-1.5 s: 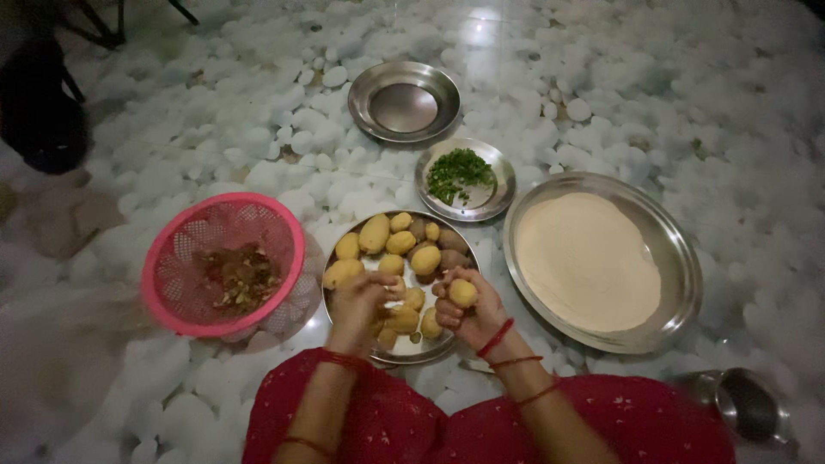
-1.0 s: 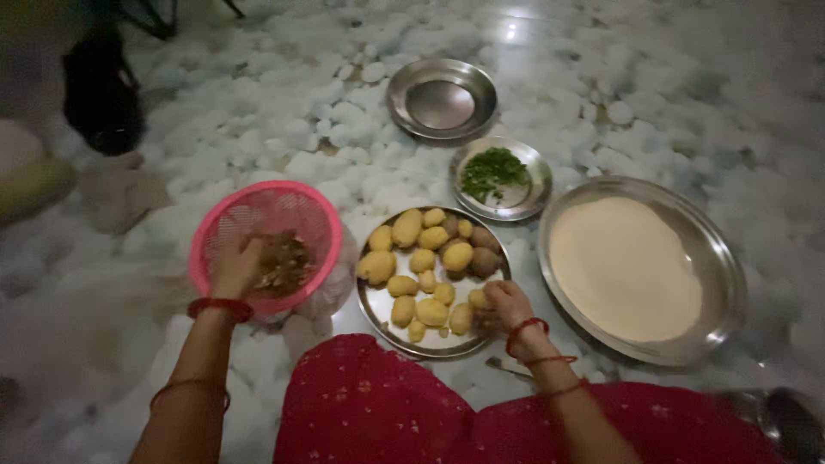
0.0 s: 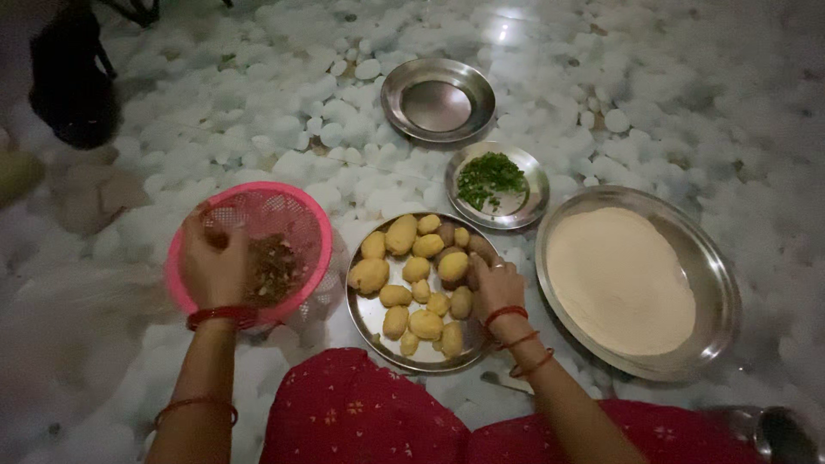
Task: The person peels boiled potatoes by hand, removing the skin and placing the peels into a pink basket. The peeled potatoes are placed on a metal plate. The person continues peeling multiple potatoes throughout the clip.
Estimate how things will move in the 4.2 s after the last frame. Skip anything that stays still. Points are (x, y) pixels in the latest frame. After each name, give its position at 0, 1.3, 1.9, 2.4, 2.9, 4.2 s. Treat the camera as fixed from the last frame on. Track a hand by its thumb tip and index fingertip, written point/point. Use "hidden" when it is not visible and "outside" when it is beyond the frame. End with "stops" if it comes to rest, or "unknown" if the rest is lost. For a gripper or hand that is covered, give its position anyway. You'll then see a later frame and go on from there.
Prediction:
round boiled potato: (476, 276) (492, 312) (484, 305) (490, 295) (480, 298) (482, 314)
left hand: (238, 230)/(213, 215) (453, 304)/(438, 280) (479, 318)/(466, 309) (437, 288)/(443, 284) (464, 308)/(461, 304) (470, 312)/(457, 308)
right hand: (479, 285)/(473, 259) (508, 284)/(489, 292) (487, 288)/(484, 288) (506, 270)/(487, 283) (489, 281)/(489, 281) (480, 291)/(466, 297)

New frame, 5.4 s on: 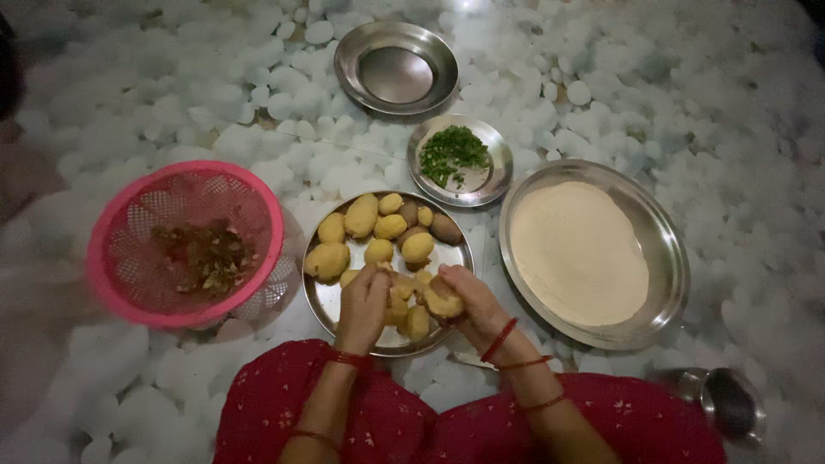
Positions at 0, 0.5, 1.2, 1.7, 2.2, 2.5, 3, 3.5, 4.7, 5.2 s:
bunch of potato peels: (400, 284) (406, 301) (402, 297) (408, 305) (414, 314) (405, 305) (404, 301) (413, 315) (405, 312) (400, 297)
left hand: (392, 273)/(397, 283) (422, 301)/(406, 300) (398, 282)/(402, 281) (430, 308)/(421, 297) (414, 285)/(420, 288) (425, 308)/(421, 302) (425, 297)/(423, 295) (410, 290)/(411, 289) (395, 286)/(404, 285) (423, 299)/(418, 295)

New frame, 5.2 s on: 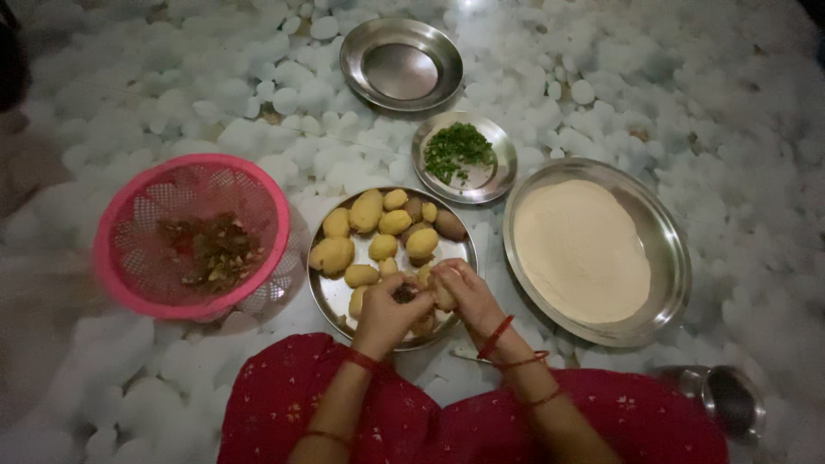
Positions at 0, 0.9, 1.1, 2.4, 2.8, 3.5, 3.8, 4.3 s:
bunch of potato peels: (405, 294) (411, 294) (411, 294) (410, 294) (416, 311) (414, 306) (401, 291) (411, 300)
left hand: (427, 296)/(422, 292) (433, 295)/(425, 290) (434, 297)/(427, 288) (426, 298)/(417, 289) (415, 279)/(417, 284) (418, 280)/(415, 281) (421, 294)/(418, 284) (402, 282)/(412, 280)
right hand: (445, 270)/(435, 271) (459, 257)/(448, 268) (453, 261)/(444, 270) (450, 263)/(428, 259) (454, 262)/(440, 265) (457, 261)/(432, 273) (439, 262)/(434, 281) (468, 256)/(439, 269)

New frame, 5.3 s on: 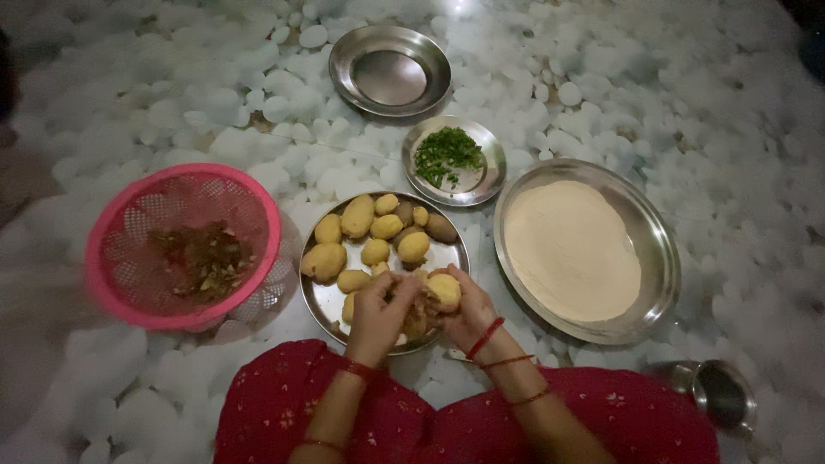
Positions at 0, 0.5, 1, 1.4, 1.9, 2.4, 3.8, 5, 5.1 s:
round boiled potato: (442, 291) (445, 295) (456, 281) (445, 298) (440, 311) stops
oblong boiled potato: (440, 228) (440, 228) (440, 228) (440, 228) (440, 228) (443, 228) (495, 317) stops
bunch of potato peels: (415, 311) (405, 300) (245, 248) (198, 245) (209, 252) hidden hidden hidden hidden
bunch of potato peels: hidden hidden hidden hidden hidden hidden hidden (428, 303) (428, 323)
left hand: (417, 287)/(410, 288) (407, 287)/(404, 276) (237, 237)/(245, 228) (184, 228)/(184, 227) (198, 242)/(179, 210) (213, 244)/(172, 207) (479, 336)/(467, 323) (435, 307)/(439, 306) (425, 306)/(432, 314)
right hand: (452, 263)/(430, 272) (446, 270)/(431, 285) (467, 254)/(452, 256) (459, 267)/(458, 266) (448, 276)/(453, 268) (440, 250)/(445, 221) (502, 290)/(474, 280) (480, 311)/(459, 270) (493, 293)/(463, 270)

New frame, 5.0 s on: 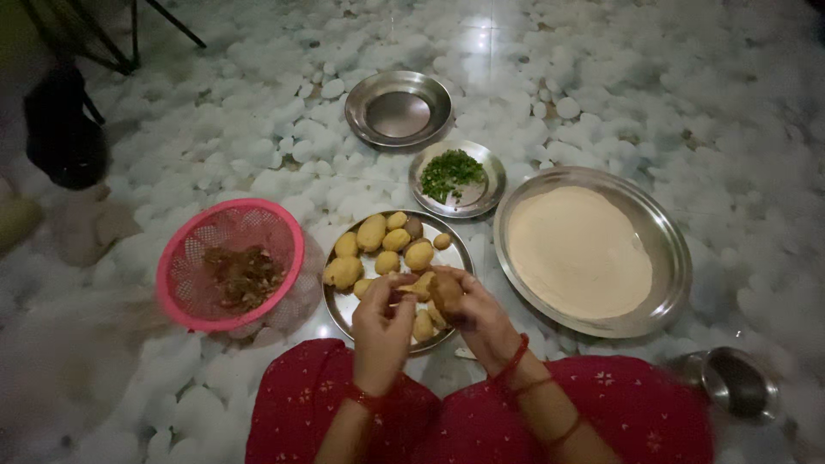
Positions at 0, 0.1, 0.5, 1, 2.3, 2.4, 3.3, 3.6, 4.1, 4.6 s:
bunch of potato peels: (401, 294) (405, 313) (444, 328) hidden (399, 307) (417, 311) (419, 311) (425, 307) stops
left hand: (407, 297)/(412, 296) (401, 298)/(409, 305) (459, 329)/(442, 314) (442, 310)/(432, 311) (422, 298)/(420, 303) (437, 304)/(427, 304) (437, 303)/(436, 309) (449, 304)/(440, 306) (443, 302)/(441, 302) (447, 304)/(436, 307)
right hand: (451, 300)/(434, 267) (462, 283)/(437, 266) (466, 276)/(443, 268) (467, 277)/(443, 272) (465, 277)/(448, 281) (460, 279)/(444, 283) (471, 272)/(445, 269) (465, 275)/(442, 270) (459, 282)/(438, 279) (471, 272)/(448, 270)

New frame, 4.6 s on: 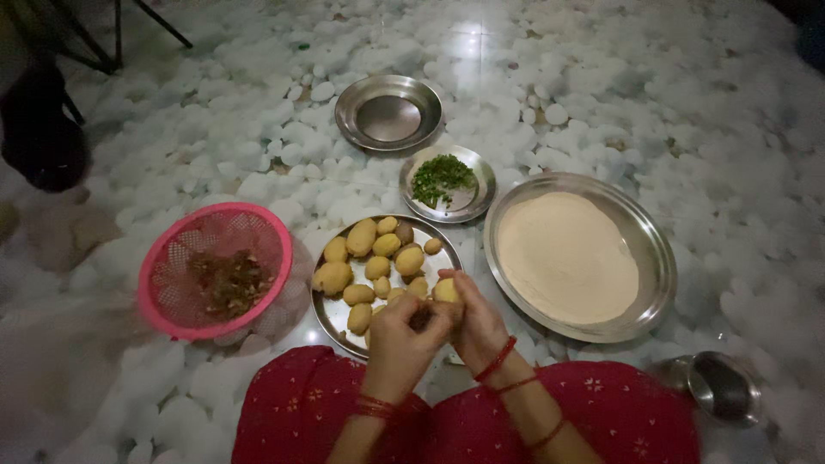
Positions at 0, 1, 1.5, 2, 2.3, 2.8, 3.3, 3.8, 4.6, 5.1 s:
oblong boiled potato: (446, 295) (452, 305) (453, 307) (454, 308) (454, 303) (451, 309) (450, 314) (450, 313) (468, 314) (470, 330)
bunch of potato peels: (420, 318) (434, 327) (436, 320) (425, 322) (433, 328) (427, 328) (422, 320) (390, 307) (387, 300) (414, 332)
left hand: (440, 311)/(429, 313) (460, 327)/(437, 315) (449, 325)/(439, 312) (419, 301)/(421, 313) (457, 326)/(435, 321) (447, 321)/(432, 321) (415, 297)/(424, 305) (395, 291)/(397, 293) (380, 290)/(388, 285) (432, 335)/(425, 324)
right hand: (464, 278)/(440, 276) (463, 282)/(440, 282) (460, 287)/(441, 286) (460, 282)/(440, 285) (462, 281)/(444, 280) (463, 288)/(443, 285) (452, 285)/(428, 285) (451, 284)/(441, 292) (471, 272)/(461, 298) (462, 285)/(455, 308)

